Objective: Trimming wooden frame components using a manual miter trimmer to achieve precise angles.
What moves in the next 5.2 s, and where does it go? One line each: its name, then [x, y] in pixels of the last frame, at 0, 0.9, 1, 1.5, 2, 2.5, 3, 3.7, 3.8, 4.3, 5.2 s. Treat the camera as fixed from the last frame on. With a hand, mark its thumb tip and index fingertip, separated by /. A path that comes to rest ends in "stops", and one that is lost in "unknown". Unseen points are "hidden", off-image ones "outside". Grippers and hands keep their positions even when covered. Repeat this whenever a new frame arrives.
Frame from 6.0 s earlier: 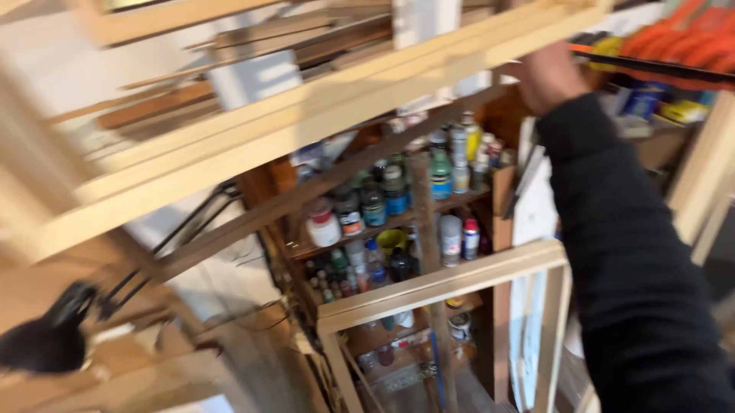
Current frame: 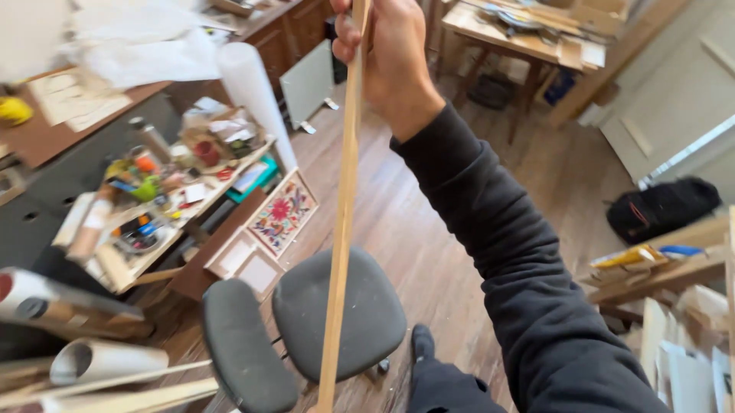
long light wooden molding strip: [346, 195] [520, 103] [512, 110] [429, 96] [408, 72] [415, 18] outside outside outside outside outside
short mitered wooden frame piece: hidden hidden hidden hidden hidden [453, 16] [453, 16] [453, 16] [453, 16] [453, 16] outside
right hand: outside [574, 89]/[565, 96] [562, 110]/[554, 114] [483, 121]/[477, 123] [496, 128]/[489, 128] [417, 22]/[418, 27] [424, 24]/[426, 31] [427, 21]/[429, 26] [428, 18]/[429, 22] [452, 2]/[459, 2] outside

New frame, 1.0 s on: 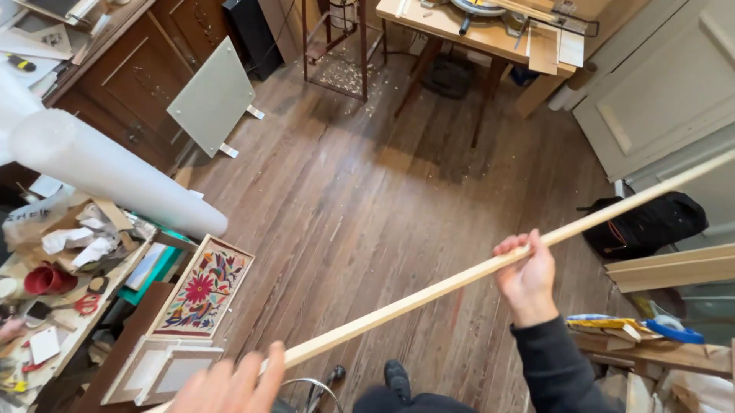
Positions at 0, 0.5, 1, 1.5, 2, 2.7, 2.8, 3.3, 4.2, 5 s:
long light wooden molding strip: [459, 280] [342, 201] [317, 129] [318, 32] outside outside outside outside outside outside
left hand: [259, 371]/[273, 342] [294, 182]/[294, 178] [239, 55]/[223, 49] [305, 22]/[300, 26] outside outside outside outside outside outside
right hand: [535, 232]/[524, 243] [428, 207]/[420, 210] [449, 181]/[440, 181] [322, 39]/[326, 43] [341, 22]/[345, 32] [347, 9]/[352, 15] [347, 4]/[351, 8] outside outside outside

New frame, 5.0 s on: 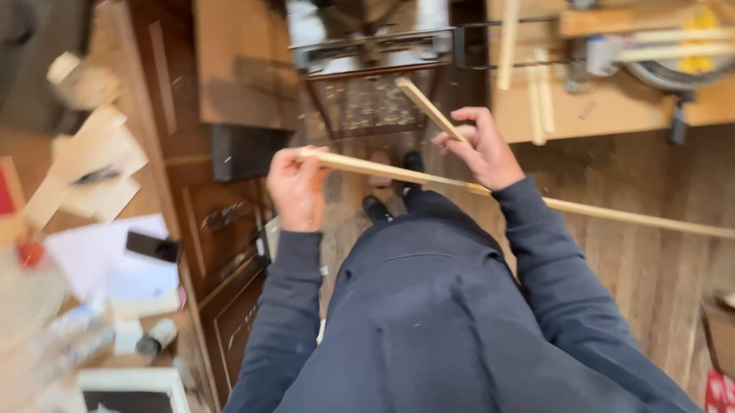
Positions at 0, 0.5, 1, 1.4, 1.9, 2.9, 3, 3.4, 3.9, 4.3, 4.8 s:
long light wooden molding strip: [482, 190] [540, 224] [483, 209] [513, 216] [536, 207] [565, 162] [555, 165] [531, 179] [512, 188] [493, 201] [516, 207]
short mitered wooden frame piece: [436, 116] [364, 164] [348, 164] [311, 183] [304, 196] [383, 164] [379, 168] [367, 177] [358, 182] [316, 195] [301, 190]
small pencil stub: [587, 111] [587, 111] [587, 111] [587, 111] [587, 111] [472, 162] [458, 164] [441, 172] hidden hidden hidden
left hand: [314, 154]/[307, 151] [318, 165]/[310, 161] [304, 163]/[290, 158] [376, 211]/[368, 196] [374, 197]/[366, 195] [392, 151]/[404, 134] [391, 154]/[405, 134] [375, 168]/[387, 149] [361, 173]/[370, 160] [401, 201]/[403, 190] [379, 195]/[381, 188]
right hand: [451, 139]/[455, 127] [396, 178]/[388, 170] [385, 193]/[378, 170] [381, 207]/[380, 192] [572, 118]/[569, 120] [480, 160]/[473, 157] [465, 163]/[459, 161] [445, 175]/[440, 169] [428, 196]/[428, 175] [410, 209]/[414, 174] [450, 208]/[453, 204]

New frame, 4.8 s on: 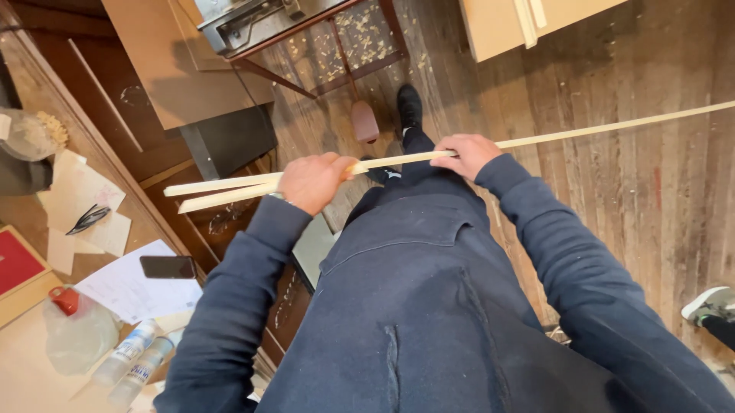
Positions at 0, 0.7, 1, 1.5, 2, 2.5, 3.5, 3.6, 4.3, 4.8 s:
long light wooden molding strip: [505, 145] [519, 116] [482, 84] outside outside [299, 19] outside outside [320, 24] outside
short mitered wooden frame piece: [270, 188] [185, 217] [146, 206] [94, 126] [145, 60] [156, 121] [171, 133] [170, 132] [165, 130] [146, 95]
left hand: [348, 175]/[350, 165] [258, 187]/[263, 170] [223, 167]/[226, 147] [180, 76]/[185, 57] [219, 10]/outside [228, 72]/[232, 60] [244, 82]/[247, 72] [244, 82]/[247, 72] [241, 80]/[243, 71] [224, 45]/[228, 34]
right hand: [434, 162]/[438, 154] [395, 152]/[414, 137] [370, 120]/[391, 104] [336, 15]/outside outside [290, 8]/outside [241, 11]/[242, 6] [242, 7]/[242, 4] [361, 37]/[350, 48] outside

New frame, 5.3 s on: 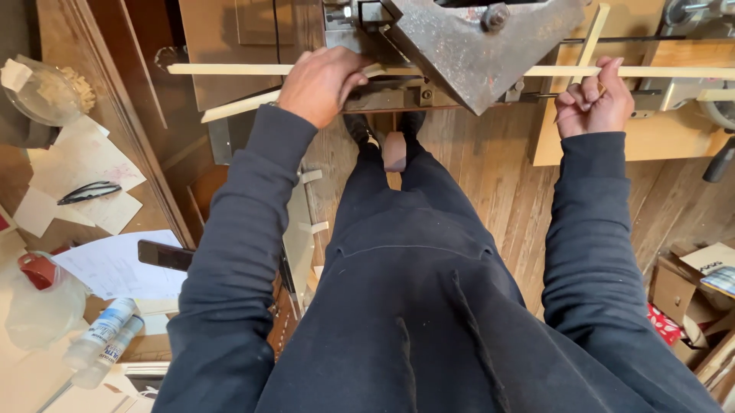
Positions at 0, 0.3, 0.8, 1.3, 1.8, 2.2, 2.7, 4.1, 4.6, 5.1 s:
long light wooden molding strip: [540, 71] [554, 65] [566, 64] [586, 61] [596, 64] [595, 59] [578, 65] [475, 79] [569, 68] [580, 68]
short mitered wooden frame piece: [276, 98] [292, 96] [289, 83] [296, 83] [299, 84] [300, 81] [298, 79] [310, 72] [294, 83] [289, 87]
left hand: [363, 75]/[363, 67] [382, 70]/[388, 59] [384, 72]/[388, 63] [381, 79]/[389, 66] [383, 80]/[384, 72] [385, 79]/[382, 70] [384, 74]/[380, 68] [397, 67]/[388, 58] [379, 79]/[379, 68] [378, 85]/[376, 75]
right hand: [624, 57]/[604, 64] [625, 50]/[605, 61] [623, 50]/[603, 62] [627, 50]/[605, 63] [632, 51]/[609, 63] [628, 62]/[603, 73] [389, 136]/[396, 121] [384, 119]/[399, 81] [424, 219]/[426, 227] [432, 214]/[441, 223]

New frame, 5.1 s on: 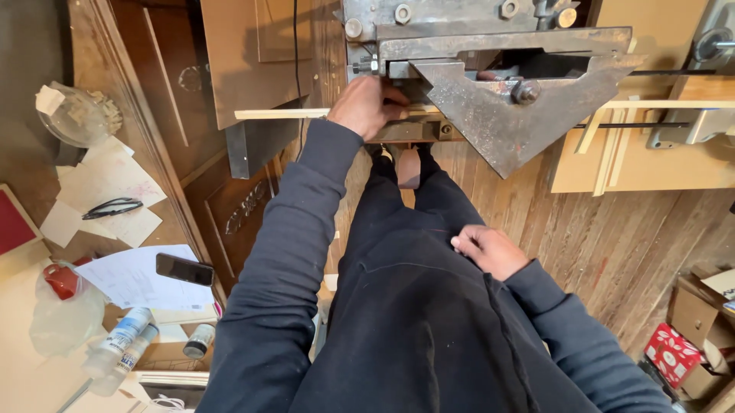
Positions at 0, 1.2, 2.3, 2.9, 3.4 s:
long light wooden molding strip: [614, 104] [612, 103] [613, 110] [637, 104] [615, 106]
right hand: [453, 241]/[462, 249] [456, 219]/[462, 221] [415, 149]/[446, 98] [435, 174]/[446, 149] [438, 190]/[443, 178]

